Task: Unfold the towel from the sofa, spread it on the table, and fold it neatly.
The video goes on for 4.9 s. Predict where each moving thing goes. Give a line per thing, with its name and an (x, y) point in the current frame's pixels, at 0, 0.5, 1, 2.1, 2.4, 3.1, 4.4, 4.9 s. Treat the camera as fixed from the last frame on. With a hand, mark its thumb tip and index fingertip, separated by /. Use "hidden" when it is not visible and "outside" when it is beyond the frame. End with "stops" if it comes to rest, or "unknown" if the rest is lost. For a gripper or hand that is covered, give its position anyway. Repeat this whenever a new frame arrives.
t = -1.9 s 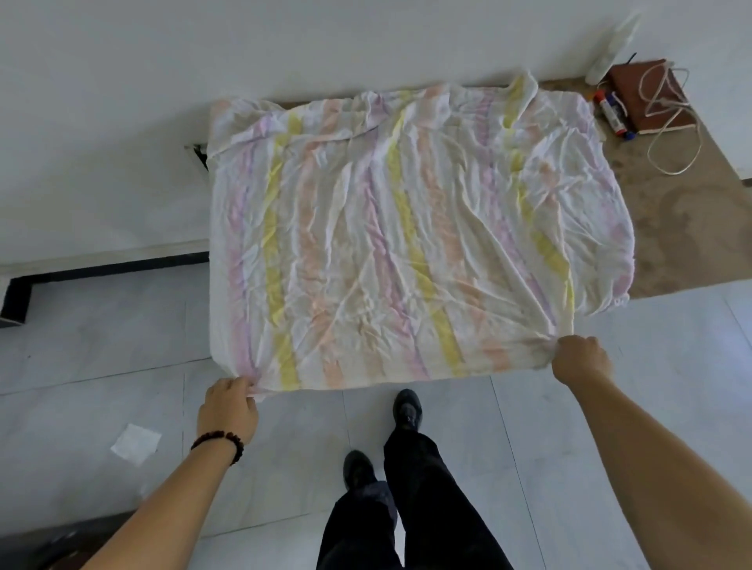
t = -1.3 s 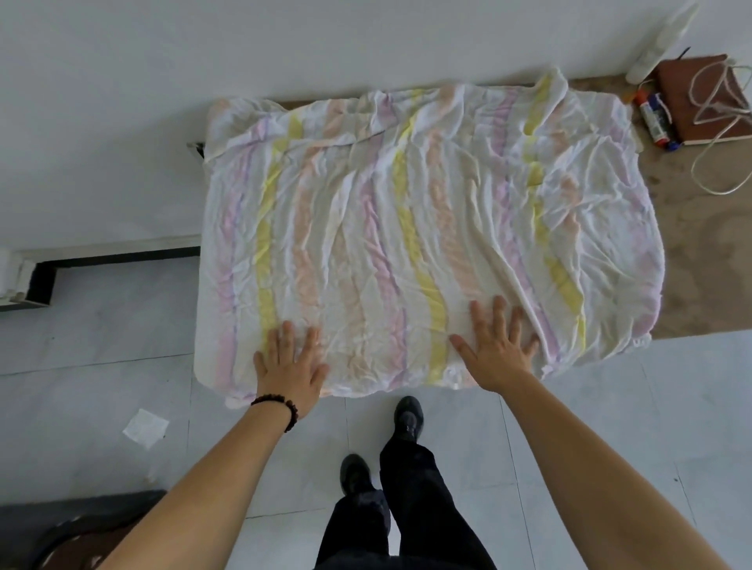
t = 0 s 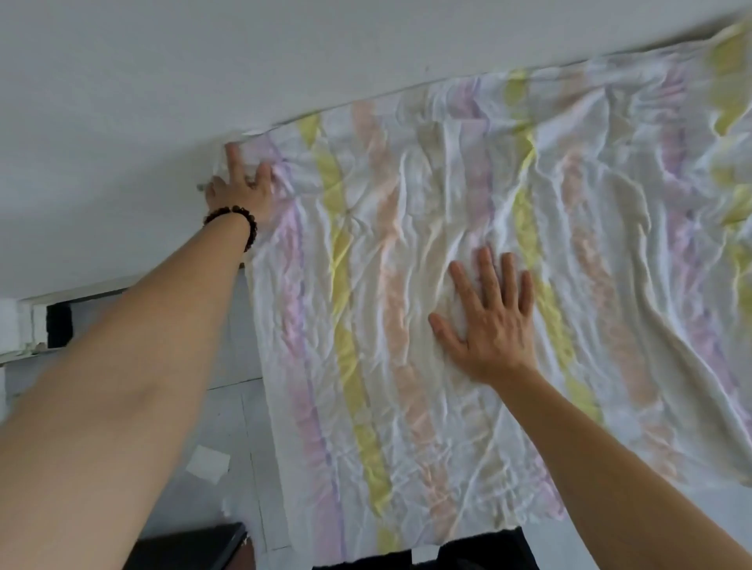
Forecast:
white towel with pastel stripes: (517, 282) (519, 276) (533, 285) (682, 299) (675, 268) outside (738, 243) (714, 286)
left hand: (267, 171)/(235, 150) (353, 218)/(322, 183) (426, 240)/(394, 191) outside outside outside outside outside
right hand: (438, 314)/(460, 264) (445, 310)/(474, 260) (527, 291)/(529, 260) outside outside outside outside outside

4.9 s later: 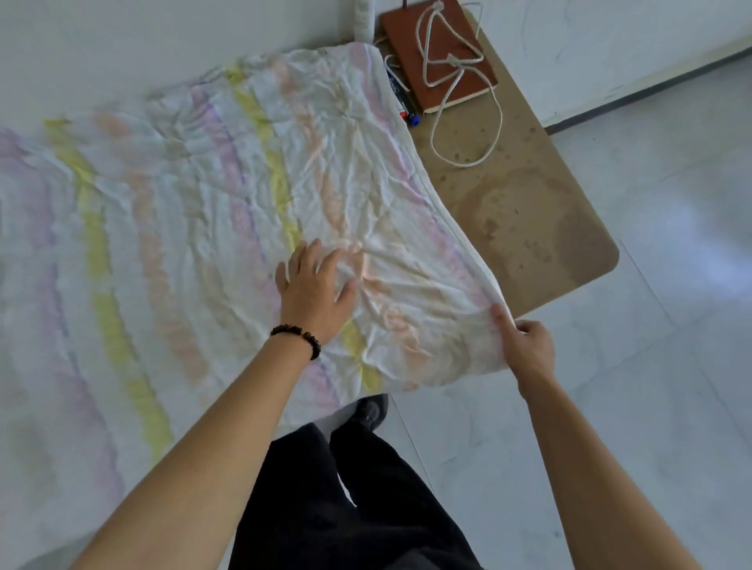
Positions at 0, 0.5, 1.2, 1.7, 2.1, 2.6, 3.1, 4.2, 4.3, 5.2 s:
white towel with pastel stripes: (176, 264) (140, 337) (222, 306) (259, 268) (250, 272) (260, 250) (203, 257) (91, 366) (86, 369) (103, 366)
left hand: (352, 280)/(338, 252) (383, 419)/(353, 380) (495, 358)/(487, 357) (496, 358)/(488, 384) (498, 417)/(491, 412) (501, 432)/(482, 427) (403, 509)/(371, 488) outside/(81, 568) outside/(84, 562) outside
right hand: (498, 302)/(509, 337) (494, 315)/(488, 321) (503, 283)/(498, 296) (424, 200)/(429, 205) (403, 157)/(400, 152) (386, 128)/(397, 122) (339, 26)/(321, 44) outside/(8, 163) (5, 204)/(4, 168) outside

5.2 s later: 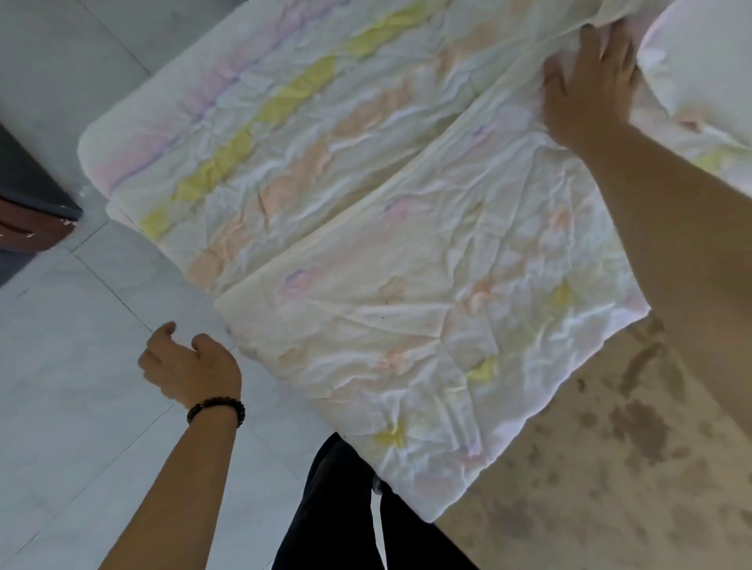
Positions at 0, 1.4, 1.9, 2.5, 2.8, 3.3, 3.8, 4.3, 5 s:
white towel with pastel stripes: (376, 229) (445, 203) (408, 231) (447, 292) (472, 317) (542, 471) (646, 551) (709, 549) (583, 391)
left hand: (197, 343)/(175, 329) (460, 246)/(433, 196) (349, 476)/(329, 469) (348, 544)/(353, 529) outside/(374, 568) outside outside outside (598, 453)/(543, 405)
right hand: (555, 64)/(590, 32) (680, 204)/(727, 216) (681, 240)/(671, 250) (710, 250)/(699, 251) (751, 293)/(749, 290) outside outside outside outside

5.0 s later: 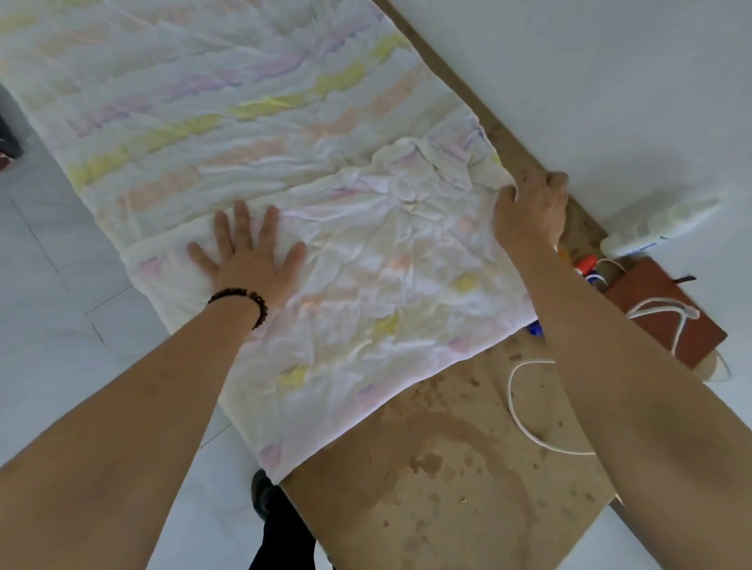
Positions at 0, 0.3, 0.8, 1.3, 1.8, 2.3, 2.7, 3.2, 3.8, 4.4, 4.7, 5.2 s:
white towel with pastel stripes: (282, 176) (312, 194) (311, 176) (312, 174) (312, 174) (274, 180) (230, 147) (247, 118) (221, 71) (198, 17) (173, 20) (210, 6)
left hand: (302, 243)/(271, 209) (302, 243)/(265, 208) (300, 246)/(264, 211) (301, 249)/(265, 212) (298, 247)/(250, 212) (241, 229)/(219, 190) (174, 235)/(167, 194) (120, 230)/(157, 211) outside outside outside outside
right hand: (513, 188)/(526, 176) (534, 170)/(558, 167) (457, 178)/(471, 182) (422, 153)/(435, 120) (473, 206)/(520, 196) (330, 197)/(353, 164) (251, 211)/(286, 174) (255, 213)/(294, 183) (84, 18)/(141, 24) outside outside outside

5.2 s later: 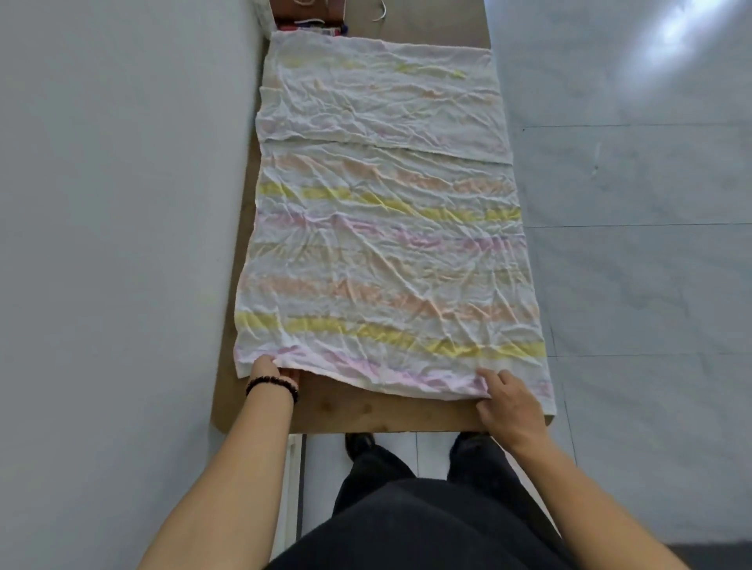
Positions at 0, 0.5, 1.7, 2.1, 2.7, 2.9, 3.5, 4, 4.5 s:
white towel with pastel stripes: (388, 223) (384, 227) (492, 196) (483, 158) (491, 117) (498, 88) (423, 95) (397, 108) (395, 98)
left hand: (276, 354)/(278, 353) (219, 357)/(216, 356) (326, 289)/(298, 290) (290, 248)/(282, 245) (361, 103)/(339, 114) (366, 40)/(347, 42) (292, 11)/(287, 10) (299, 24)/(305, 23) (325, 43)/(303, 36)
right hand: (488, 403)/(479, 375) (521, 414)/(517, 393) (590, 328)/(582, 336) (653, 212)/(644, 223) (606, 118)/(604, 121) (595, 83)/(598, 89) (525, 39)/(528, 50) (497, 70)/(506, 82) (441, 44)/(433, 39)

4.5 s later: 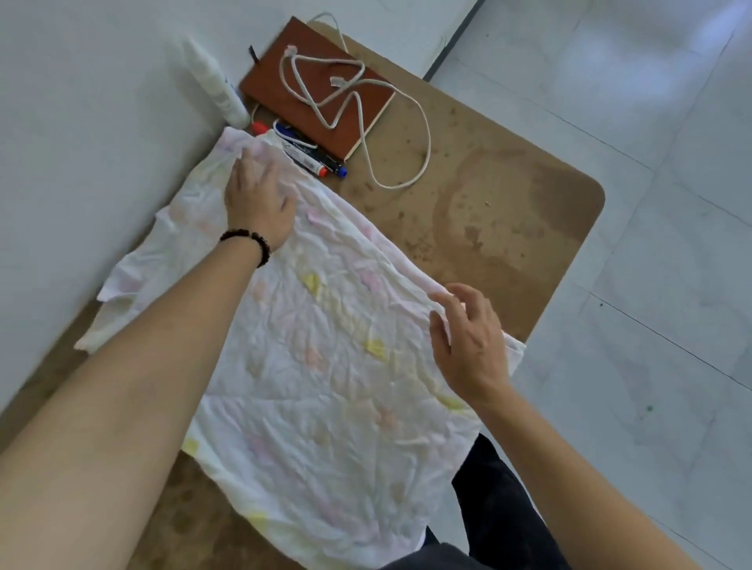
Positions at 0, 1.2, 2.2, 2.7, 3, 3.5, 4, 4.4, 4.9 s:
white towel with pastel stripes: (311, 358) (306, 349) (270, 349) (309, 356) (318, 369) (349, 388) (394, 417) (426, 432) (462, 514)
left hand: (289, 193)/(268, 162) (98, 322)/(100, 324) (75, 324)/(75, 340) (167, 327)/(132, 339) (456, 408)/(409, 381) (443, 410)/(400, 389) (441, 544)/outside (434, 513)/(410, 505) outside
right hand: (439, 315)/(437, 295) (251, 189)/(218, 166) (265, 278)/(266, 234) (389, 332)/(395, 287) (481, 373)/(480, 328) (498, 379)/(502, 336) (505, 412)/(499, 383) (518, 427)/(509, 399) (634, 467)/(613, 451)

